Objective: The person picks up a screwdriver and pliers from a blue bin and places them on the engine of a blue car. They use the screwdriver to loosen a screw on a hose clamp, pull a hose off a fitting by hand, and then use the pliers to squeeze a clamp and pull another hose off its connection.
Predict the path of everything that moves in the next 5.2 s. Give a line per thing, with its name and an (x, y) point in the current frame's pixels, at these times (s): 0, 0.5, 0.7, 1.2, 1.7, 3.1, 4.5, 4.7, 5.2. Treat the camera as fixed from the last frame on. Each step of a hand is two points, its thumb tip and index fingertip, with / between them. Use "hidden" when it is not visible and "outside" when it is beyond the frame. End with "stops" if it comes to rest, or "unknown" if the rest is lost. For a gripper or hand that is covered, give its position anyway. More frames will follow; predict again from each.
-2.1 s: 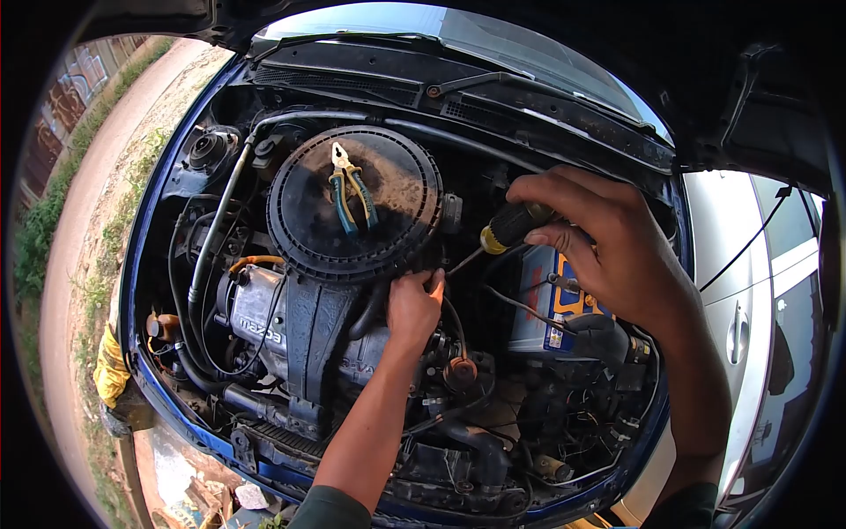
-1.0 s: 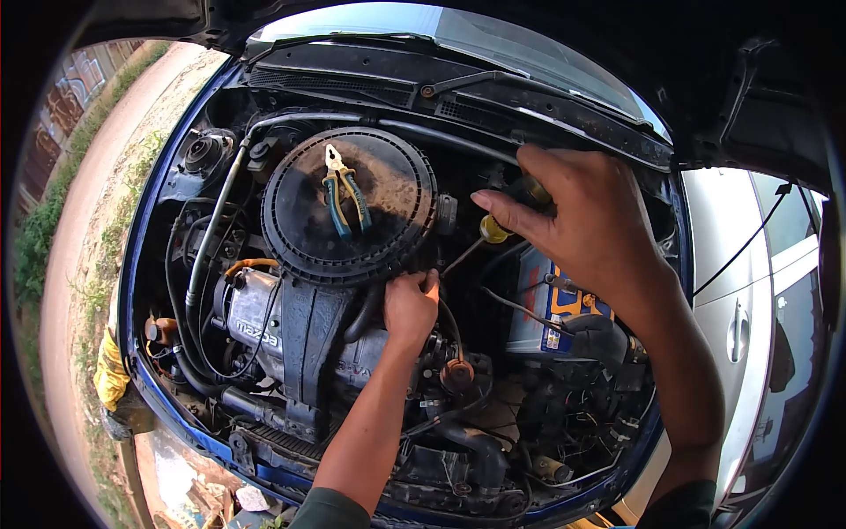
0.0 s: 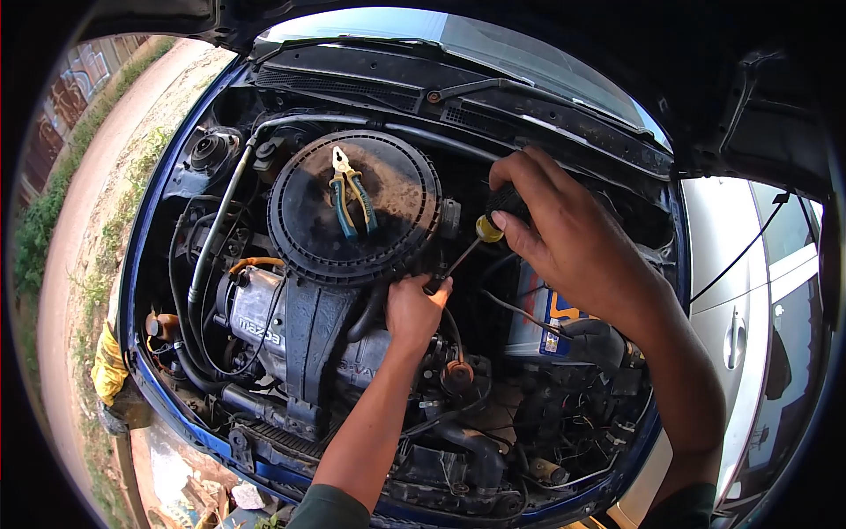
black and yellow screwdriver: (488, 229) (487, 227) (479, 229) (463, 234) (467, 214) (440, 211) (434, 225) (437, 222) (441, 224)
right hand: (501, 219)/(507, 186) (501, 215)/(506, 184) (500, 222)/(494, 180) (466, 222)/(462, 193) (469, 194)/(471, 156) (428, 188)/(431, 157) (419, 216)/(423, 181) (418, 209)/(425, 169) (426, 224)/(426, 184)

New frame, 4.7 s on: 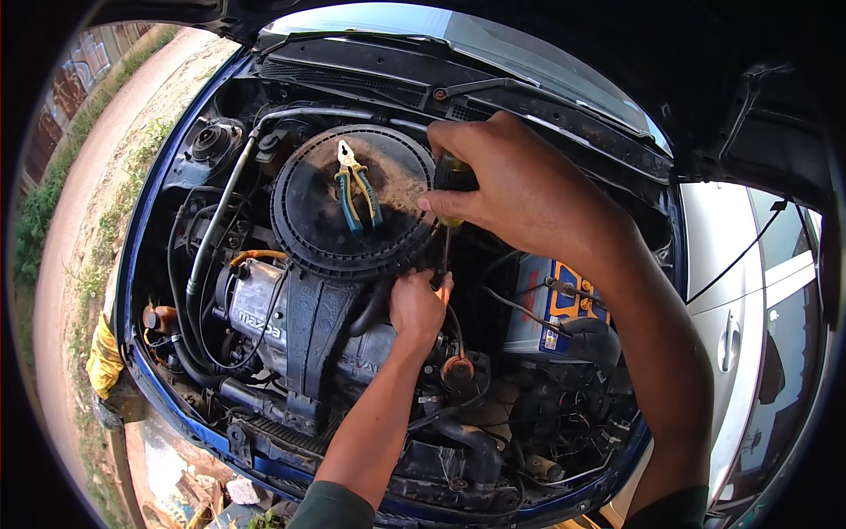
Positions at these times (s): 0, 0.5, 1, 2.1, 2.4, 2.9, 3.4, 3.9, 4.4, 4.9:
black and yellow screwdriver: (449, 218) (454, 220) (454, 217) (452, 217) (448, 215) (446, 222) (465, 218) (462, 226) (469, 223) (476, 216)
right hand: (431, 205)/(438, 165) (440, 219)/(440, 180) (439, 193)/(444, 156) (445, 206)/(453, 159) (425, 214)/(425, 176) (423, 215)/(425, 178) (453, 203)/(469, 168) (459, 225)/(455, 197) (474, 219)/(470, 188) (485, 212)/(485, 177)

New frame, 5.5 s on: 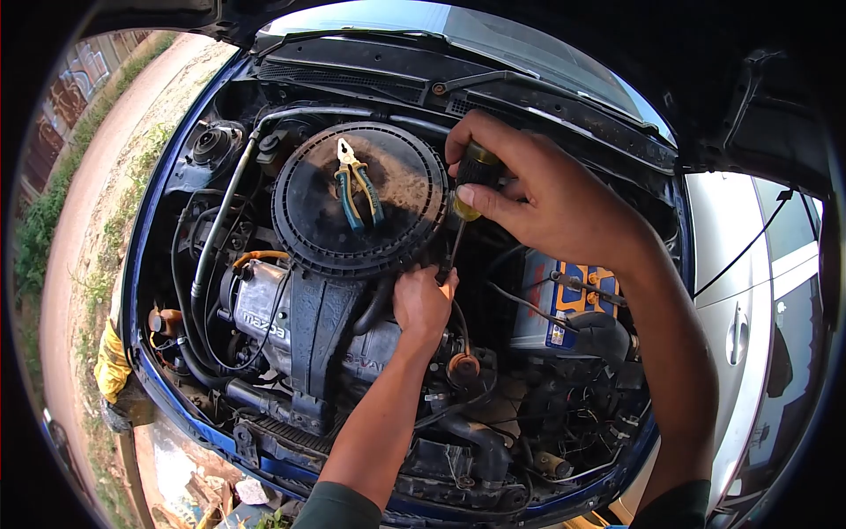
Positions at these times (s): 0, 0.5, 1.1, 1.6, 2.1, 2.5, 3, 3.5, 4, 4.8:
black and yellow screwdriver: (465, 209) (475, 219) (472, 216) (474, 212) (480, 224) (459, 231) (470, 223) (482, 212) (474, 221) (461, 227)
right hand: (472, 197)/(468, 164) (466, 213)/(483, 175) (470, 215)/(475, 171) (471, 189)/(480, 143) (471, 214)/(492, 176) (455, 234)/(429, 194) (463, 201)/(479, 170) (477, 184)/(499, 154) (469, 197)/(487, 164) (450, 215)/(462, 173)

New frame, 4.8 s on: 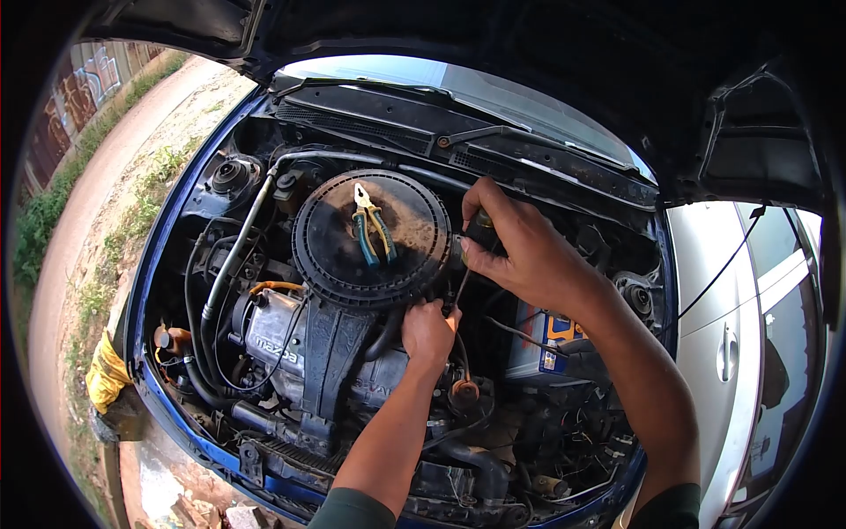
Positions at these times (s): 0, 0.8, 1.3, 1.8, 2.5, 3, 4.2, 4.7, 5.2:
black and yellow screwdriver: (471, 259) (463, 264) (451, 259) (469, 258) (470, 250) (462, 254) (480, 250) (467, 259) (460, 262)
right hand: (462, 250)/(472, 217) (455, 259)/(463, 223) (448, 260)/(430, 215) (466, 237)/(478, 203) (460, 233)/(471, 203) (463, 263)/(454, 228) (492, 257)/(477, 222) (475, 267)/(466, 239) (465, 262)/(448, 240)

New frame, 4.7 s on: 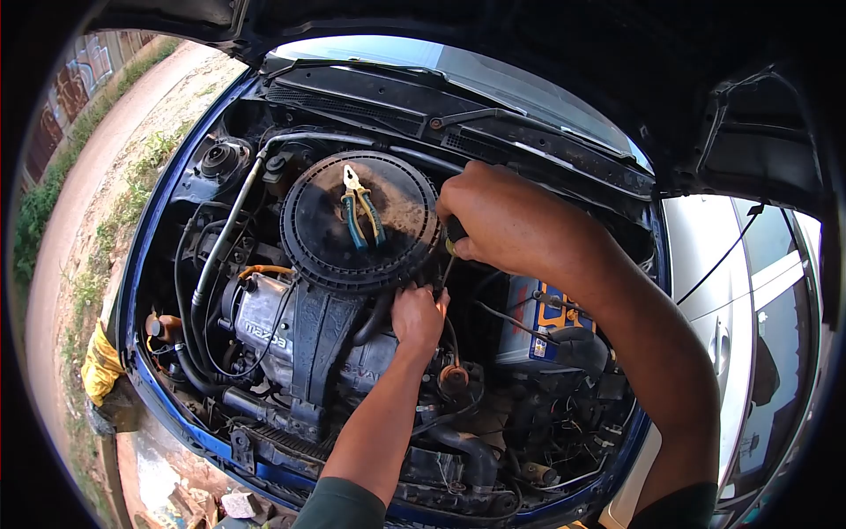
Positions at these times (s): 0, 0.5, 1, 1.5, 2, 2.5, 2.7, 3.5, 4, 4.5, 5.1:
black and yellow screwdriver: (456, 245) (449, 247) (468, 244) (464, 243) (474, 240) (464, 243) (474, 241) (475, 250) (470, 262) (482, 254) (483, 247)
right hand: (464, 253)/(455, 224) (454, 248)/(437, 225) (467, 231)/(475, 208) (480, 250)/(456, 228) (479, 239)/(480, 215) (485, 254)/(467, 221) (489, 249)/(464, 224) (489, 265)/(482, 224) (479, 254)/(471, 252) (503, 249)/(485, 240) (482, 252)/(500, 236)

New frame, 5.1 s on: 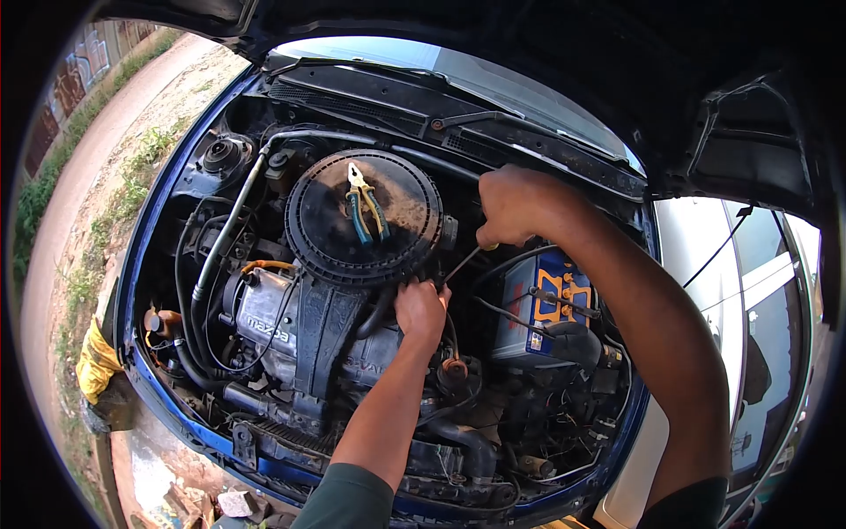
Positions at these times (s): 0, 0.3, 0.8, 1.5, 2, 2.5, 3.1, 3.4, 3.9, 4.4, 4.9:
black and yellow screwdriver: (486, 242) (475, 254) (479, 254) (480, 251) (477, 238) (464, 234) (488, 221) (488, 227) (480, 257) (505, 248) (512, 249)
right hand: (486, 247)/(502, 232) (479, 257)/(487, 236) (485, 258)/(491, 237) (500, 246)/(491, 243) (489, 224)/(482, 219) (472, 215)/(462, 212) (507, 229)/(504, 213) (506, 236)/(505, 218) (490, 260)/(493, 252) (504, 260)/(517, 239) (498, 248)/(531, 251)

